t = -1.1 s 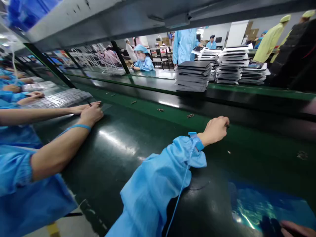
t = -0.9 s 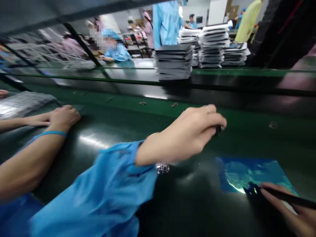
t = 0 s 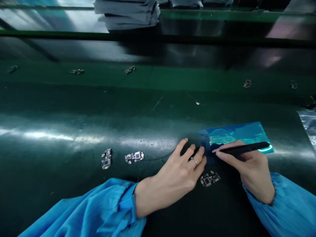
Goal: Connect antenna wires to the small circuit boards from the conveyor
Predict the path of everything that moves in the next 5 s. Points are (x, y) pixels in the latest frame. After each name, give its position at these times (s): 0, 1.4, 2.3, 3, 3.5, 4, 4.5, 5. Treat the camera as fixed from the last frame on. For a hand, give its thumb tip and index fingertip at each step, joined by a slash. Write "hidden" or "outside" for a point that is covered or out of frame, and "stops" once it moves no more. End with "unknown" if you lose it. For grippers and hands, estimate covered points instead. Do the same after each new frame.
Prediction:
black tweezers: (242, 149) (253, 171) (273, 162) (282, 152) (284, 151) (286, 151) (289, 150) (249, 168)
small circuit board with antenna wire: (210, 178) (212, 176) (206, 169) (156, 99) (132, 67) stops
small circuit board with antenna wire: (247, 84) (247, 84) (247, 84) (247, 84) (247, 84) (205, 69) (218, 176) (210, 176)
left hand: (197, 169)/(206, 158) (202, 197)/(214, 184) (208, 189)/(216, 179) (189, 73)/(194, 68) (201, 84)/(199, 79) (201, 82)/(200, 79) (208, 181)/(221, 176) (198, 194)/(210, 181)
right hand: (217, 152)/(218, 152) (225, 176)/(225, 170) (245, 164)/(245, 165) (262, 150)/(257, 154) unknown

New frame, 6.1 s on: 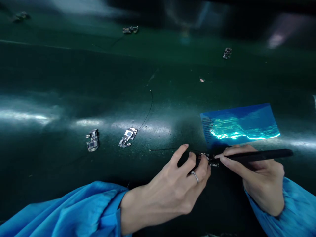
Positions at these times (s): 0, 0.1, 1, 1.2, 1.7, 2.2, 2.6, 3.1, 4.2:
black tweezers: (256, 156) (256, 156) (311, 106) (284, 106) (273, 108) (260, 109) (260, 109) (263, 109) (248, 125)
small circuit board with antenna wire: (210, 160) (210, 160) hidden hidden hidden (152, 4) stops
small circuit board with antenna wire: (227, 53) (227, 53) (227, 53) (227, 53) (227, 53) (227, 53) (194, 41) hidden (208, 160)
left hand: (197, 179)/(211, 167) (197, 179)/(211, 166) (208, 162)/(214, 153) (208, 158)/(211, 151) (188, 60)/(190, 54) (192, 49)/(193, 37) (195, 57)/(193, 51) (214, 134)/(229, 127) (203, 148)/(211, 136)
right hand: (220, 158)/(222, 155) (221, 159)/(223, 156) (265, 109)/(267, 112) (254, 107)/(255, 109) (259, 104)/(254, 107) (249, 108)/(245, 108) (249, 108)/(247, 108) (251, 104)/(251, 106) (221, 126)/(223, 126)

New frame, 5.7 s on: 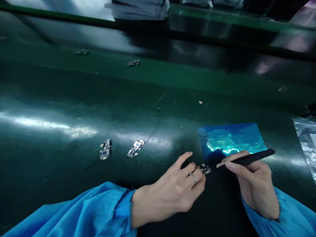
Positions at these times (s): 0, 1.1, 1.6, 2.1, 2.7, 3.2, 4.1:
black tweezers: (247, 159) (261, 144) (261, 142) (252, 144) (226, 160) (226, 165) (224, 167)
small circuit board with antenna wire: (205, 170) hidden (180, 75) stops
small circuit board with antenna wire: (136, 147) (136, 147) (136, 147) (170, 167) (193, 177) stops
left hand: (196, 184)/(204, 179) (199, 75)/(200, 76) (183, 167)/(187, 159) (158, 170)/(165, 164) (177, 197)/(191, 182) (182, 199)/(195, 183) (182, 199)/(194, 184)
right hand: (227, 161)/(227, 162) (246, 140)/(243, 145) (247, 143)/(245, 141) (247, 143)/(247, 143) (204, 166)/(205, 166) (203, 172)/(203, 170) (201, 172)/(200, 171)

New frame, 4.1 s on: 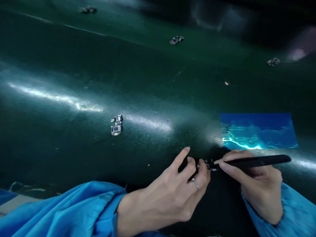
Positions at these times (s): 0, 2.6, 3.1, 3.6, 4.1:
black tweezers: (254, 162) hidden (285, 135) stops
small circuit board with antenna wire: (209, 166) (201, 5) stops
small circuit board with antenna wire: (274, 62) outside (232, 183) (230, 179) (240, 165)
left hand: (198, 187)/(211, 173) outside/(168, 12) (207, 172)/(212, 165) (207, 178)/(210, 171) (216, 170)/(222, 162)

